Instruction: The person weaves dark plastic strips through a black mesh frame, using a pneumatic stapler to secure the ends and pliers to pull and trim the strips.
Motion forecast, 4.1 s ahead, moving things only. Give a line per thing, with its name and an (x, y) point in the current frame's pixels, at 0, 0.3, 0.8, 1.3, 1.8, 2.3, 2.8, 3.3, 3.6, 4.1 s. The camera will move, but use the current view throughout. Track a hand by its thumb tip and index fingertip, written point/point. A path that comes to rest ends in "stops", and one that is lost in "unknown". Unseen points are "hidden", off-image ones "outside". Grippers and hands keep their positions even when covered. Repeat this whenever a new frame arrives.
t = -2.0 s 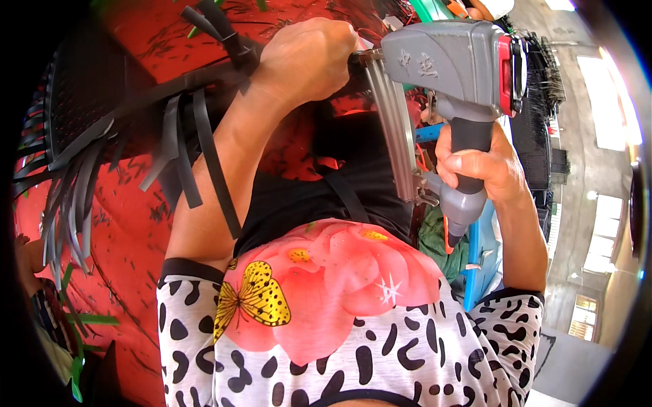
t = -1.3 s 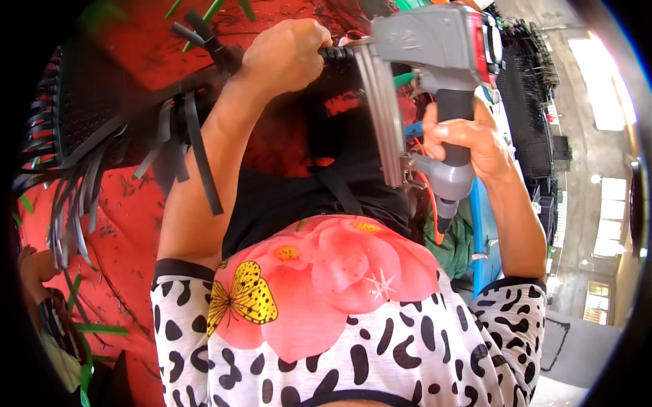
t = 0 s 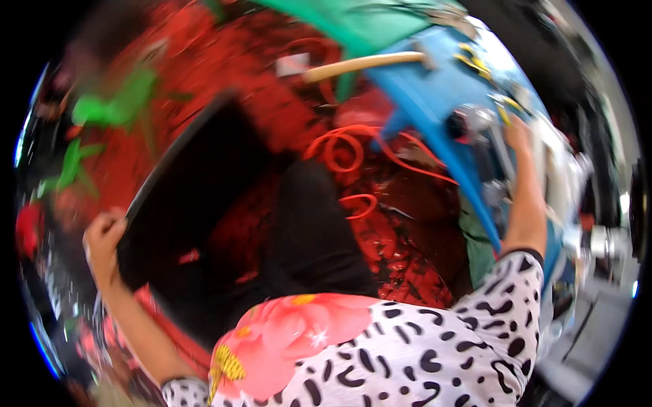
yellow-handled cutting pliers: (504, 106) (522, 91) (123, 241) (135, 230) (176, 193) (178, 186) (395, 117) (433, 151) (526, 128) hidden
black woven mesh frame: (188, 188) (184, 185) (162, 220) (162, 228) (163, 232) (161, 236) (179, 206) (210, 183) (203, 189) (188, 205)
left hand: (118, 221)/(118, 222) (137, 214)/(133, 202) (142, 220)/(124, 190) (139, 208)/(129, 188) (135, 207)/(132, 202) (137, 220)/(132, 214) (143, 208)/(137, 192) (140, 212)/(149, 204) (147, 210)/(153, 201) (150, 214)/(154, 206)
right hand: (505, 120)/(511, 115) (526, 97)/(526, 91) (167, 242)/(148, 240) (166, 246)/(115, 202) (212, 189)/(166, 159) (215, 183)/(178, 162) (397, 136)/(403, 95) (418, 166)/(445, 126) (513, 134)/(526, 128) (519, 120)/(527, 124)

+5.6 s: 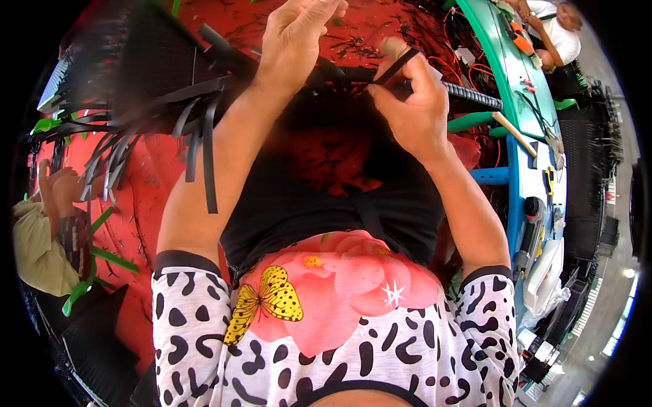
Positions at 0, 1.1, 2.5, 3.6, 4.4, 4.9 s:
black woven mesh frame: (346, 102) (386, 109) (382, 105) (369, 98) (363, 110) (374, 105)
dark plastic strip: (395, 67) (385, 61) (362, 62) (365, 77) (371, 87) (374, 63)
left hand: outside (371, 92)/(356, 78) (341, 88)/(372, 67) (341, 83)/(365, 64) (347, 88)/(366, 68) (353, 87)/(353, 70)
right hand: (375, 82)/(378, 48) (378, 24)/(387, 37) (370, 58)/(352, 52) (371, 88)/(373, 58) (377, 101)/(385, 102) (377, 54)/(381, 48)

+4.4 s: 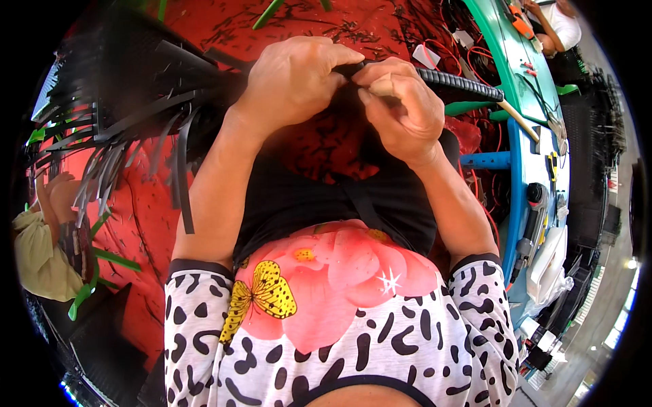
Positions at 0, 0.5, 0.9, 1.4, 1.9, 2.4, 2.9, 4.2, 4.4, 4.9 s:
grey pneumatic stapler: (532, 216) (532, 216) (532, 216) (532, 216) (532, 216) (532, 216) (537, 209) (426, 122) (423, 124) (396, 121)
black woven mesh frame: (348, 97) (362, 91) (364, 85) (370, 88) (353, 96) (343, 108) (384, 94) (345, 125) (345, 126) (348, 130)
dark plastic strip: (357, 71) (359, 46) (334, 39) (342, 38) hidden hidden hidden hidden hidden hidden
left hand: (332, 74)/(351, 52) (339, 72)/(337, 55) (333, 68)/(330, 49) (336, 67)/(341, 50) (321, 54)/(333, 41) (318, 46)/(322, 34) (299, 61)/(308, 47) (356, 69)/(356, 54) (357, 69)/(357, 54) (347, 65)/(355, 54)
right hand: (363, 85)/(371, 87) (362, 37)/(365, 30) (335, 44)/(335, 35) (360, 41)/(360, 24) (360, 69)/(379, 40) (368, 66)/(385, 39) (528, 208)/(547, 209) (451, 202)/(449, 194) (453, 199)/(450, 196) (454, 186)/(451, 199)

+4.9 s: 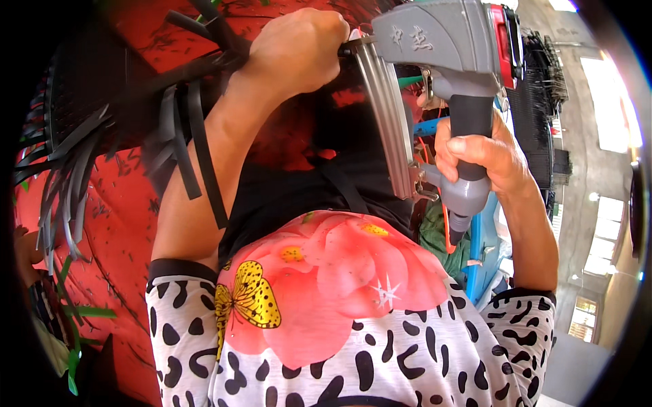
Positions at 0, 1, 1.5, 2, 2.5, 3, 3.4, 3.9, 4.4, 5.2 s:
grey pneumatic stapler: (448, 81) (513, 164) (496, 143) (494, 150) stops
wooden-handled hammer: (463, 85) (463, 85) (463, 85) (463, 85) (463, 85) (461, 88) (484, 87) (429, 57) (396, 29) (476, 120)
black woven mesh frame: (331, 107) (362, 67) (324, 48) (306, 52) (323, 56) (346, 51) (333, 49) (327, 50) (320, 54) (331, 54)
dark plastic strip: hidden hidden hidden hidden hidden hidden (306, 4) outside outside hidden
left hand: (329, 45)/(334, 35) (323, 39)/(318, 25) (255, 10)/outside (238, 3)/outside (259, 14)/outside (286, 23)/outside (294, 9)/outside outside outside outside
right hand: (456, 137)/(451, 150) (497, 164)/(500, 157) (478, 148)/(489, 147) (503, 212)/(507, 209) (486, 235)/(490, 243) (458, 76)/(442, 75) (484, 90)/(474, 84) (422, 93)/(420, 67) (413, 77)/(402, 40) (461, 136)/(469, 119)

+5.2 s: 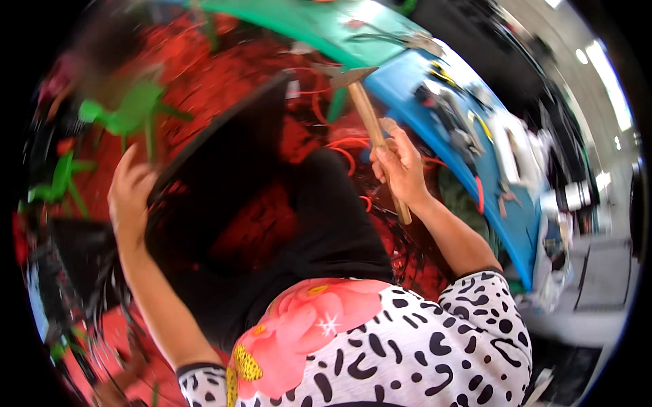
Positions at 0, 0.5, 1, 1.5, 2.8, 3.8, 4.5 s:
yellow-handled cutting pliers: (480, 122) (480, 122) (480, 122) (479, 121) (215, 155) (255, 64) (239, 94)
wooden-handled hammer: (372, 127) (498, 174) (492, 178) stops
black woven mesh frame: (219, 173) (221, 167) (223, 162) (226, 160) (199, 201) (212, 180) (211, 183)
right hand: (381, 146)/(382, 119) (497, 185)/(503, 177) (469, 129)/(473, 121) (480, 131)/(488, 128) (243, 155)/(216, 127) (248, 77)/(246, 64) (233, 108)/(235, 78)

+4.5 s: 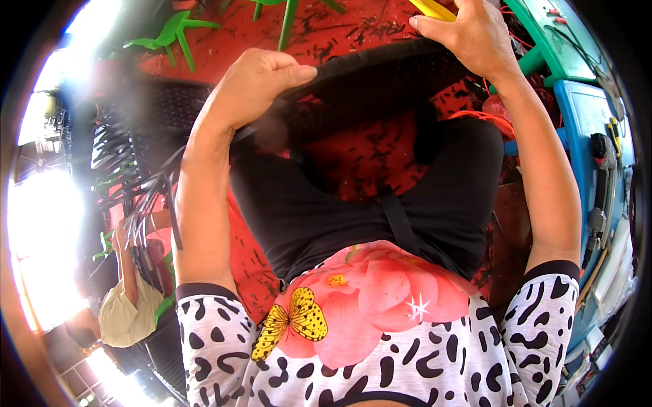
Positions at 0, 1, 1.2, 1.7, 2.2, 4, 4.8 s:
yellow-handled cutting pliers: (432, 8) hidden hidden (420, 75) (419, 77) (581, 306) (581, 306)
black woven mesh frame: (357, 86) (390, 91) (381, 79) (295, 70) (257, 128) (323, 116) (344, 113)
left hand: (308, 69)/(297, 83) (294, 70)/(293, 51) (272, 70)/(273, 48) (175, 86)/(175, 76) (127, 103)/(113, 97) (216, 29)/(267, 15) (323, 96)/(314, 75)
right hand: (423, 19)/outside (549, 184)/(548, 174) (501, 166)/(500, 160) (437, 101)/(435, 102) (422, 86)/(423, 89) (297, 87)/(293, 58) (327, 65)/(339, 91)

